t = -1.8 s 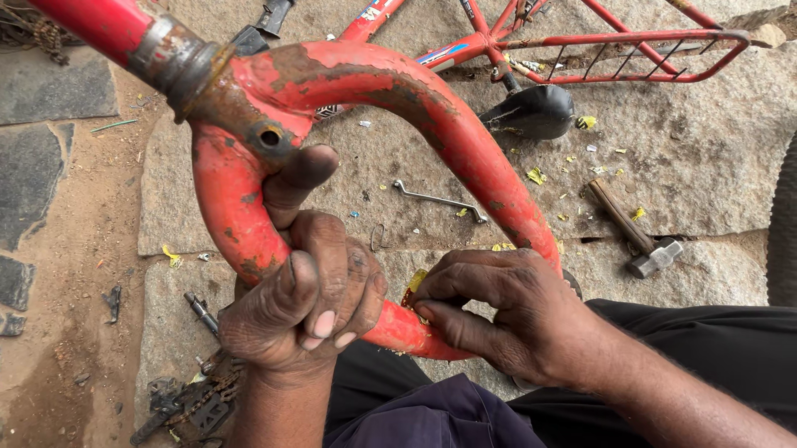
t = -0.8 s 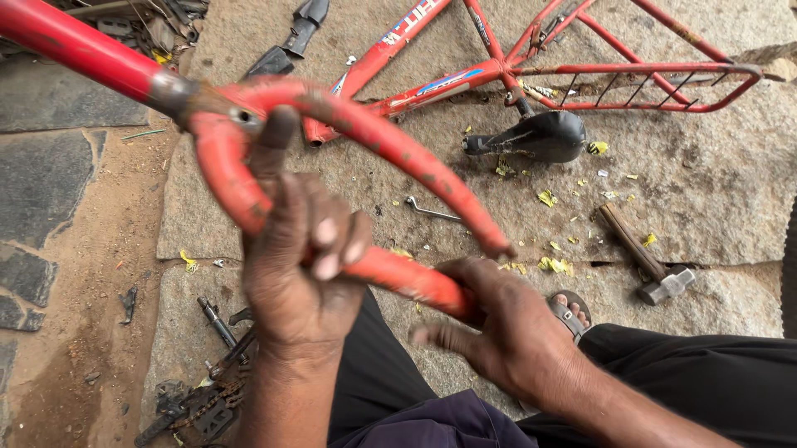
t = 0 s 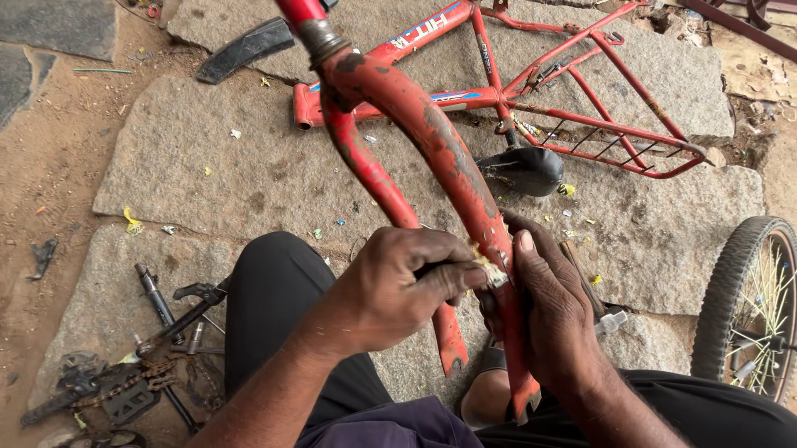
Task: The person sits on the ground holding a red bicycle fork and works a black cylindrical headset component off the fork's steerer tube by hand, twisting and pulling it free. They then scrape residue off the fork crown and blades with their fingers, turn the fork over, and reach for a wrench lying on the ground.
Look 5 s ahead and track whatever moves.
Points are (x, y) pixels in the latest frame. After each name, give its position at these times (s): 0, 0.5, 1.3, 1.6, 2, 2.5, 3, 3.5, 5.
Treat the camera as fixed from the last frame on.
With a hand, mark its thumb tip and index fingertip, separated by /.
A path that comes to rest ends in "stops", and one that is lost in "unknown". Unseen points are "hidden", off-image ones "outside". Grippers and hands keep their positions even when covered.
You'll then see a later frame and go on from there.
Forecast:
red bicycle fork: (405, 106) (424, 91) (426, 152) (421, 171) (405, 177) (398, 182) (396, 184) (405, 205) (376, 206)
left hand: (487, 276)/(484, 281) (460, 259)/(453, 211) (467, 265)/(486, 251) (473, 274)/(489, 252) (457, 254)/(459, 244) (434, 249)/(455, 220) (457, 270)/(467, 244) (431, 234)/(433, 223) (331, 175)/(357, 171)
right hand: (531, 241)/(495, 225) (532, 237)/(498, 256) (512, 245)/(483, 244) (508, 246)/(479, 241) (500, 254)/(471, 248) (486, 262)/(471, 252) (480, 263)/(469, 250) (463, 273)/(461, 251) (449, 280)/(457, 258)

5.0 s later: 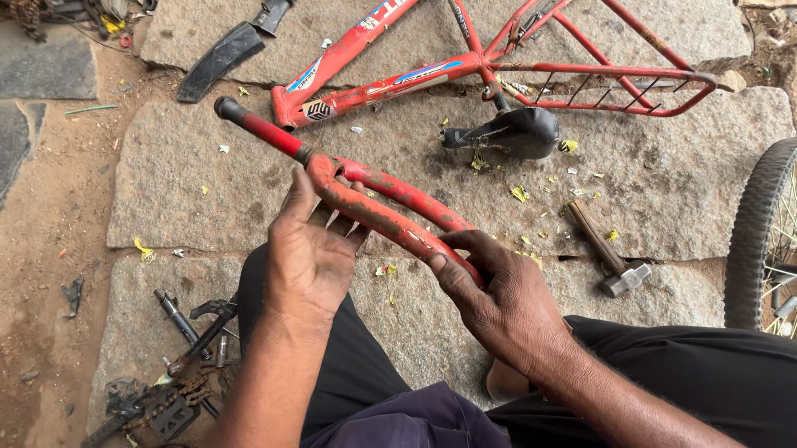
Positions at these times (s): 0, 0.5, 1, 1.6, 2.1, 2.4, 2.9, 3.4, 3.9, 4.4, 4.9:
red bicycle fork: (349, 199) (336, 162) (333, 145) (318, 139) (306, 160) (310, 135) (298, 109) (269, 111) (365, 195) (420, 213) (406, 229)
left hand: (294, 175)/(326, 165) (292, 181)/(319, 172) (305, 172)/(316, 154) (309, 166)/(308, 152) (325, 178)/(299, 153) (305, 170)/(294, 142) (272, 170)/(273, 129) (241, 162)/(237, 127) (395, 219)/(396, 211) (388, 225)/(404, 185) (396, 227)/(413, 230)
right hand: (435, 263)/(446, 238) (437, 273)/(440, 248) (441, 270)/(441, 245) (430, 268)/(435, 245) (436, 271)/(441, 256) (483, 221)/(496, 237) (474, 219)/(465, 196) (498, 258)/(471, 233) (481, 228)/(495, 210) (449, 278)/(446, 265) (433, 273)/(432, 284)

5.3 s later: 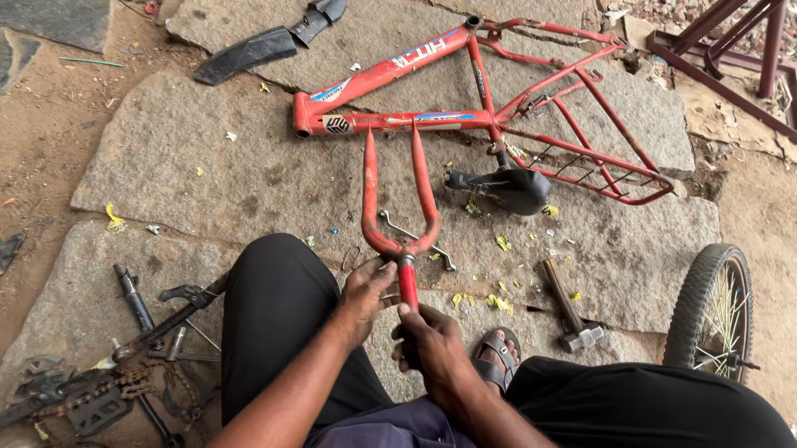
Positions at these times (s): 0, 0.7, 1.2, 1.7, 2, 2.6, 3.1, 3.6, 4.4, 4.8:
red bicycle fork: (403, 253) (402, 262) (406, 240) (403, 251) (415, 252) (410, 231) (407, 219) (278, 181) (410, 285) (472, 300)
left hand: (400, 259)/(407, 254) (386, 248)/(409, 272) (365, 241)/(410, 265) (369, 242)/(402, 263) (403, 273)/(359, 229) (390, 253)/(371, 191) (421, 253)/(401, 185) (155, 42)/(178, 105) (394, 159)/(377, 216) (457, 261)/(467, 273)
right hand: (407, 309)/(399, 312) (406, 300)/(392, 317) (482, 260)/(408, 278) (466, 276)/(404, 302) (419, 291)/(413, 308) (458, 303)/(463, 272) (420, 231)/(445, 176) (425, 319)/(421, 282) (498, 286)/(508, 245) (503, 294)/(512, 249)

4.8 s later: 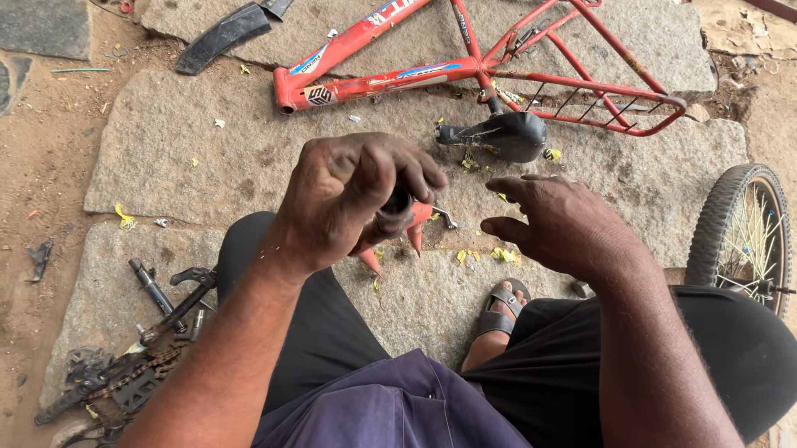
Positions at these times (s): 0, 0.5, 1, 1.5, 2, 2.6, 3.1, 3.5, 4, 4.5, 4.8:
red bicycle fork: (411, 218) (412, 225) (353, 221) (350, 218) (357, 234) (413, 215) (359, 245) (452, 205) (424, 226) (417, 232) (409, 242)
left hand: (374, 170)/(414, 197) (394, 240)/(418, 216) (215, 118)/(325, 117) (295, 177)/(386, 160) (326, 194)/(411, 170) (372, 243)/(440, 117) (313, 210)/(330, 202) (318, 217)/(329, 216) (332, 226)/(331, 219) stops
right hand: (484, 230)/(492, 185) (474, 246)/(478, 199) (470, 243)/(474, 199) (468, 242)/(472, 198) (470, 240)/(473, 192) (458, 263)/(432, 148) (367, 290)/(364, 232) (543, 119)/(520, 123) (459, 196)/(454, 121) (439, 217)/(428, 120) (434, 254)/(405, 155)

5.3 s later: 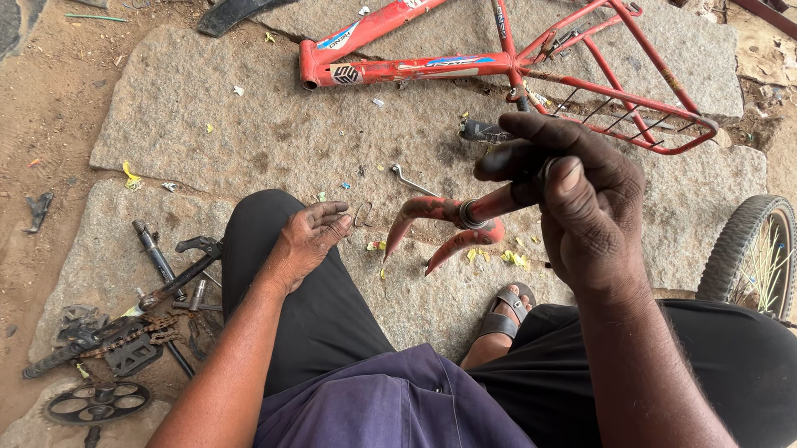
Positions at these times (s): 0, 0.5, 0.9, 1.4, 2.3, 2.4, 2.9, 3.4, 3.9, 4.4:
red bicycle fork: (463, 214) (463, 210) (470, 214) (463, 213) (484, 212) (481, 213) (460, 209) (430, 269) (411, 322) (287, 381)
left hand: (352, 218)/(345, 205) (352, 219)/(347, 206) (352, 220)/(347, 207) (353, 218)/(347, 205) (352, 221)/(348, 207) (352, 219)/(348, 207) (356, 200)/(359, 188) (456, 181)/(530, 92) (406, 255)/(536, 176) (355, 314)/(394, 245)
right hand: (562, 172)/(508, 122) (559, 180)/(505, 129) (549, 188)/(504, 134) (555, 194)/(498, 144) (608, 132)/(554, 119) (606, 131)/(557, 116) (567, 164)/(513, 134) (435, 280)/(419, 233) (497, 228)/(467, 208) (596, 297)/(499, 265)

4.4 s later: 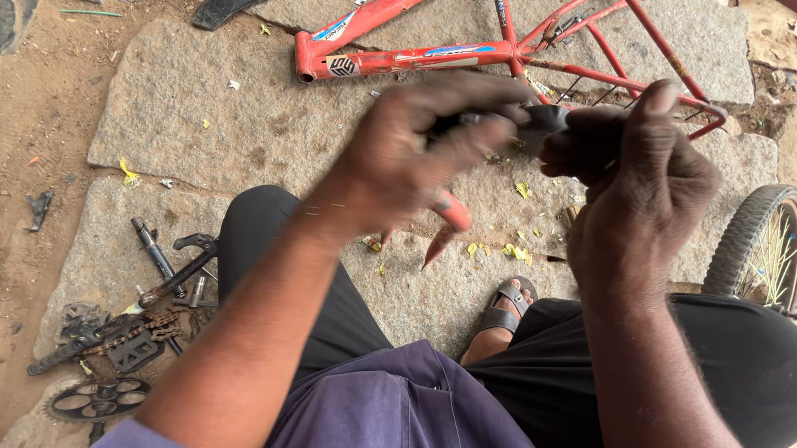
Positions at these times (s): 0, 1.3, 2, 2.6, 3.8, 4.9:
red bicycle fork: (445, 205) outside outside outside hidden hidden
left hand: (509, 136)/(521, 105) outside/(52, 30) outside unknown
right hand: (662, 122)/(578, 137) (361, 132)/(323, 159) outside/(37, 271) outside outside outside

